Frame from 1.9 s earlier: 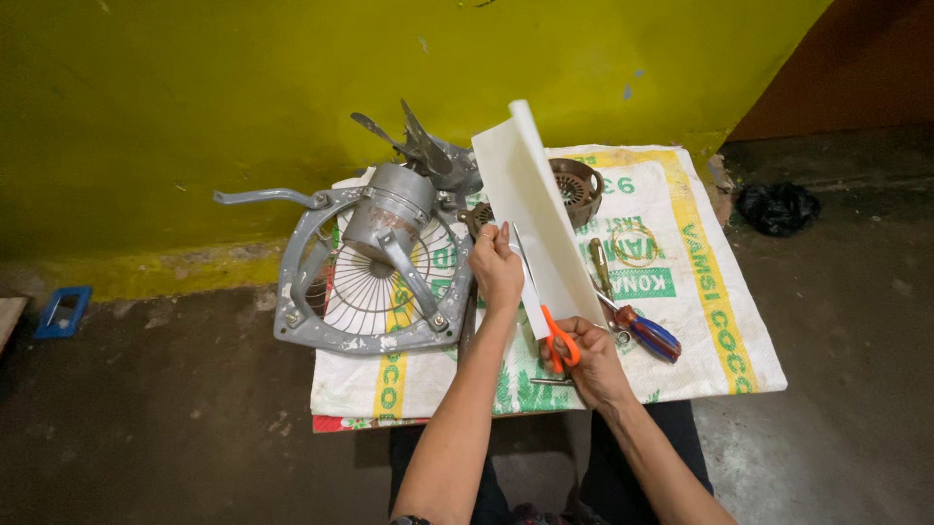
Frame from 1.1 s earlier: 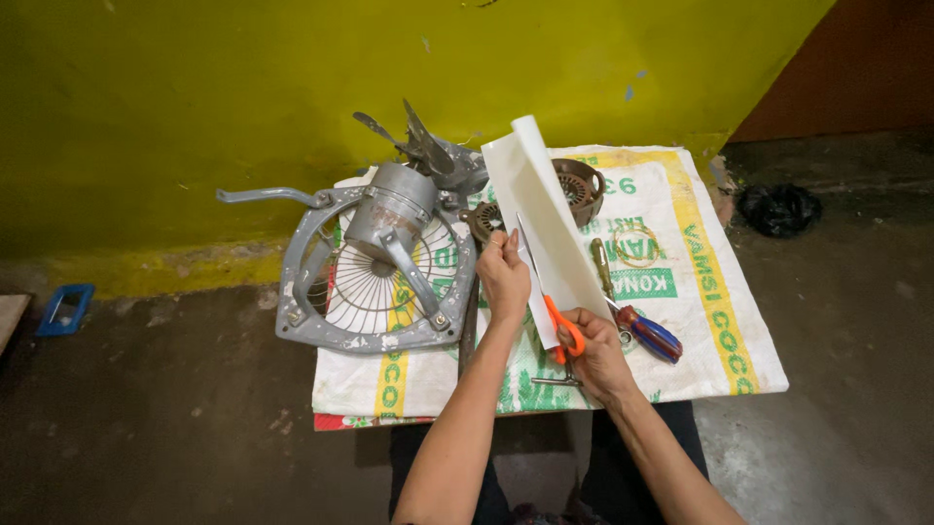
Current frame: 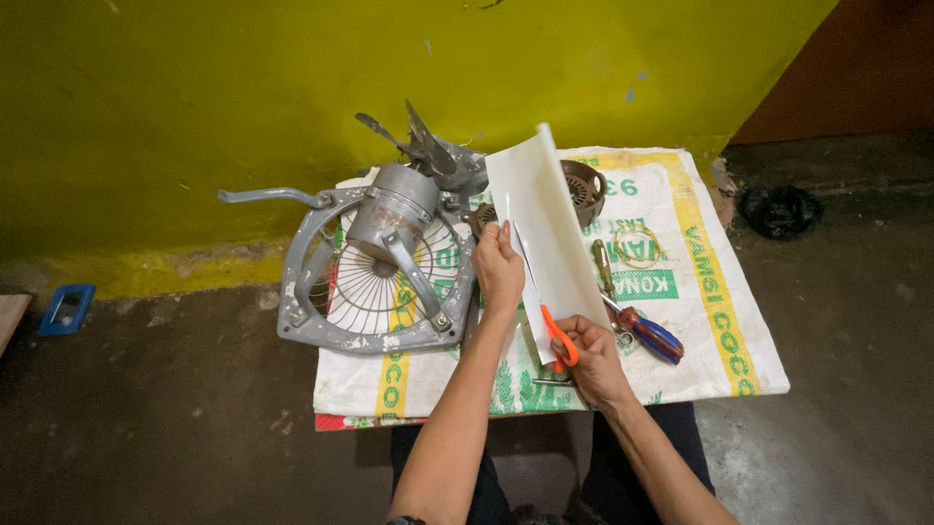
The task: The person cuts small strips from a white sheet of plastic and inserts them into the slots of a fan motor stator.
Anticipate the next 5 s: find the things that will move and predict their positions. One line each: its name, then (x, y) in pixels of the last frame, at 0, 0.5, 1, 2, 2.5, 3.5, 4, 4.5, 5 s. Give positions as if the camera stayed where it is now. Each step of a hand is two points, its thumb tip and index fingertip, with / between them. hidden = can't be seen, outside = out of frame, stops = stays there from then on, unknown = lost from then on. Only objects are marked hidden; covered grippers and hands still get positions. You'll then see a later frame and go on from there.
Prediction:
orange-handled scissors: (544, 308) (546, 300) (549, 298) (553, 293) (550, 295) (549, 292) (548, 292) (550, 287) (548, 284)
white plastic sheet: (546, 245) (551, 249) (554, 253) (563, 265) (562, 264) (572, 268) stops
right hand: (553, 339)/(550, 331) (555, 332)/(552, 322) (561, 325)/(557, 317) (562, 325)/(558, 317) (560, 322)/(556, 316) (558, 322)/(556, 316) (556, 321)/(554, 314) (558, 317)/(557, 312) (557, 312)/(556, 306)

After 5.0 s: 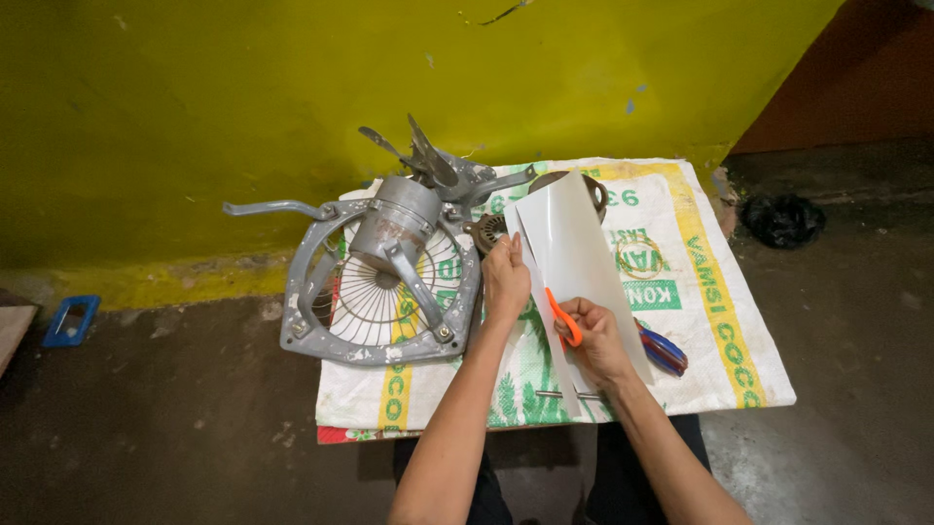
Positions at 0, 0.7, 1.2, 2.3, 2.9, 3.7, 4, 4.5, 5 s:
orange-handled scissors: (549, 293) (547, 291) (558, 284) (562, 284) (625, 253) (569, 281) stops
white plastic sheet: (576, 279) (581, 281) (596, 282) (598, 281) (682, 273) stops
long white plastic strip: hidden hidden hidden hidden (509, 272) (531, 264) (574, 219) (548, 212) (588, 224)
left hand: (516, 237)/(514, 255) (518, 240)/(517, 259) (537, 242)/(536, 259) (542, 244)/(543, 261) (490, 213)/(494, 234) (532, 200)/(535, 211) (541, 265)/(526, 253) (501, 268)/(504, 266) (521, 279)/(520, 268)
right hand: (558, 321)/(557, 315) (559, 319)/(557, 312) (567, 314)/(569, 305) (576, 312)/(576, 303) (630, 265)/(635, 261) (549, 299)/(562, 295) (546, 255)/(547, 255) (512, 302)/(525, 285) (541, 293)/(542, 292)

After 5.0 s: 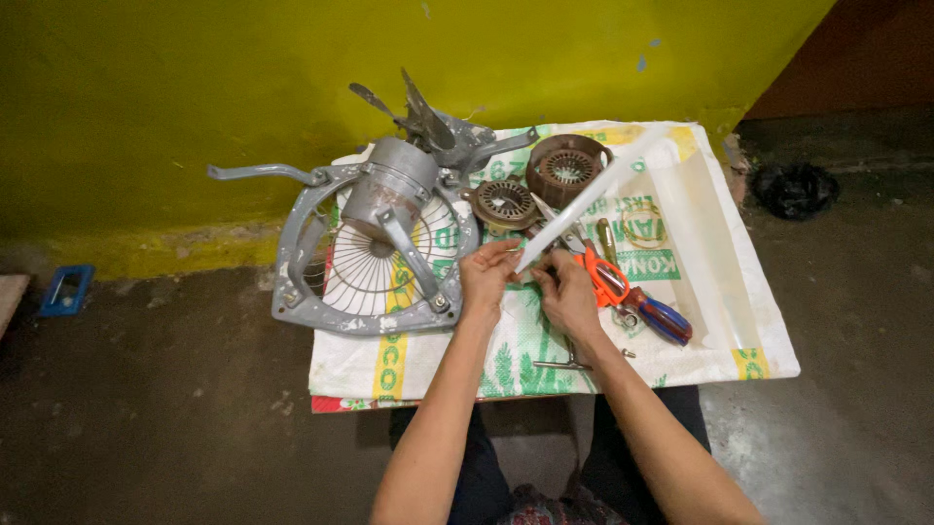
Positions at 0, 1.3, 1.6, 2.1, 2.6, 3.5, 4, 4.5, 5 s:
long white plastic strip: (588, 198) (581, 214) (576, 205) (584, 208) (591, 208) (607, 227) (605, 230) (595, 226) (593, 228)
left hand: (518, 256)/(517, 245) (521, 275)/(518, 248) (522, 278)/(520, 251) (522, 276)/(521, 252) (522, 277)/(523, 255) (528, 274)/(526, 269) (527, 268)/(527, 271) (528, 276)/(529, 268) (528, 278)/(529, 264)
right hand: (538, 271)/(539, 269) (538, 269)/(540, 263) (536, 271)/(539, 262) (535, 271)/(548, 256) (540, 267)/(569, 235) (546, 266)/(576, 241) (540, 266)/(570, 240) stops

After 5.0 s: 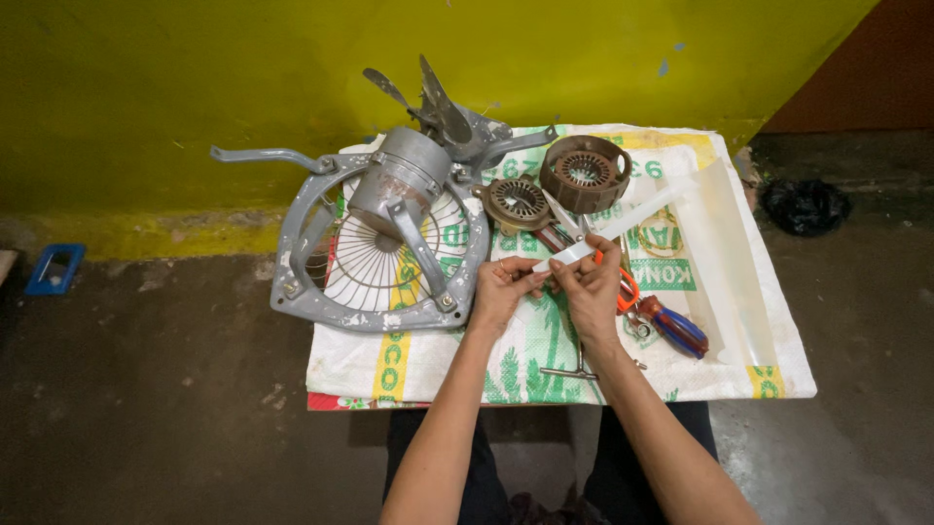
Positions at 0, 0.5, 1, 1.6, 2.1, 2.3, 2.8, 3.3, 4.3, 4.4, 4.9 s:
orange-handled scissors: (601, 262) (601, 262) (601, 262) (601, 262) (601, 262) (601, 262) (574, 264) (600, 324) (555, 303) (555, 303) (562, 306)
long white plastic strip: (613, 229) (613, 224) (621, 234) (616, 215) (600, 216) (610, 203) (601, 200) (600, 187) (620, 197) stops
left hand: (543, 277)/(544, 263) (543, 276)/(543, 269) (545, 275)/(548, 266) (532, 258)/(536, 259) (528, 256)/(528, 263) (526, 255)/(527, 263) (521, 255)/(523, 264) (518, 253)/(521, 261) (526, 256)/(529, 262) stops
right hand: (555, 263)/(584, 239) (554, 264)/(584, 237) (557, 261)/(590, 238) (543, 253)/(575, 228) (559, 252)/(579, 230) (577, 272)/(593, 251) (595, 297)/(602, 273) (622, 350)/(625, 313) (580, 324)/(573, 306) stops

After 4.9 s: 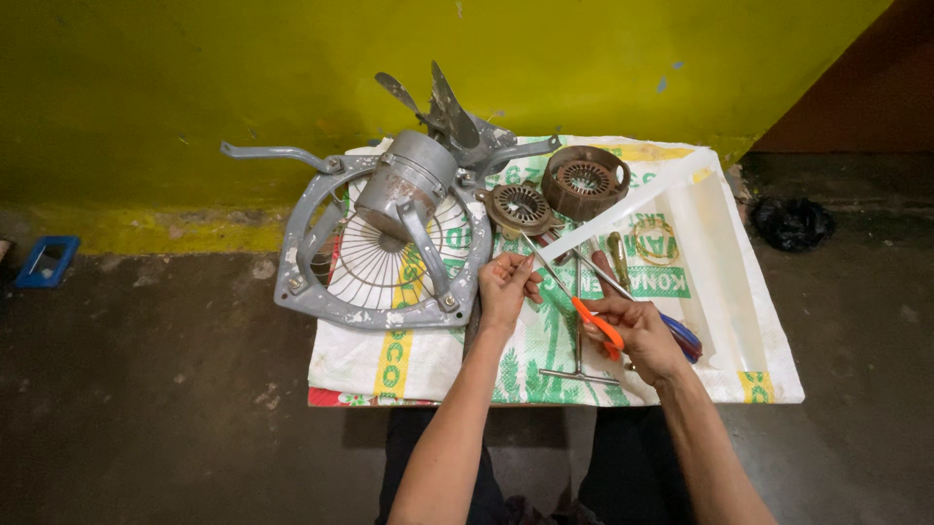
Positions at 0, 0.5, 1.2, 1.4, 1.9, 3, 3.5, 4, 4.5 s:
orange-handled scissors: (578, 303) (578, 307) (573, 308) (572, 302) (572, 300) (584, 242) stops
long white plastic strip: (623, 209) (626, 205) (612, 217) (615, 215) (610, 214) (608, 224) (606, 222) (606, 221) (597, 219)
left hand: (530, 259)/(533, 265) (530, 260)/(533, 265) (531, 260)/(534, 265) (531, 260)/(536, 265) (532, 261)/(537, 266) (515, 271)/(520, 262) (518, 259)/(518, 244) (551, 245)/(542, 253) (527, 245)/(528, 249)
right hand: (586, 331)/(579, 308) (589, 342)/(580, 313) (583, 339)/(576, 311) (582, 335)/(574, 303) (579, 331)/(575, 303) (571, 281)/(593, 254) (567, 279)/(591, 256) stops

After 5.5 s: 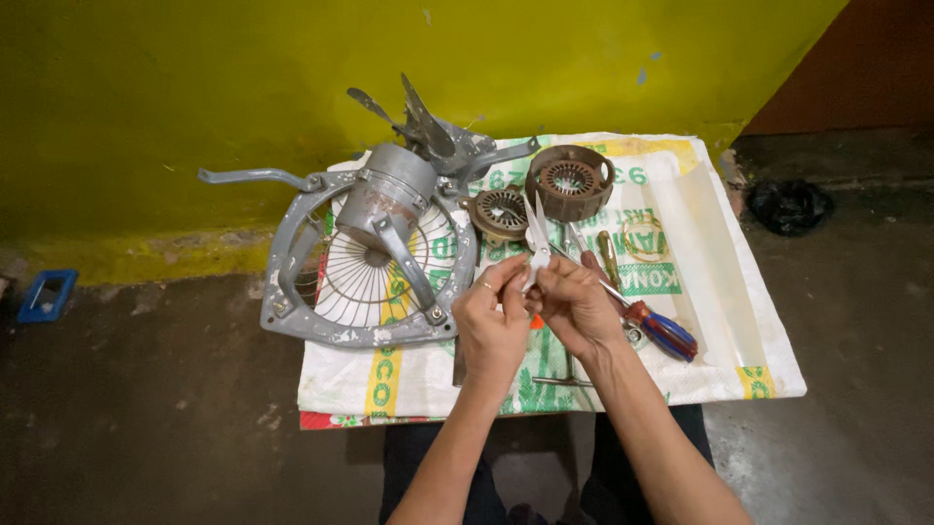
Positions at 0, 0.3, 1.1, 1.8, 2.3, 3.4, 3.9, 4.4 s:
orange-handled scissors: (539, 262) (539, 262) (539, 262) (539, 262) (539, 262) (541, 286) (579, 325) (546, 291)
long white plastic strip: (537, 264) (572, 239) (604, 200) (602, 199) (604, 199) (577, 209) (572, 201) (582, 193)
left hand: (516, 278)/(522, 260) (513, 277)/(506, 254) (517, 264)/(516, 264) (511, 261)/(516, 262) (512, 261)/(514, 266) (507, 260)/(508, 267) stops
right hand: (547, 268)/(543, 272) (541, 270)/(544, 263) (532, 251)/(539, 239) (528, 252)/(536, 244) (526, 255)/(535, 247) (545, 328)/(565, 306) (609, 361)/(603, 327) (572, 308)/(564, 301)

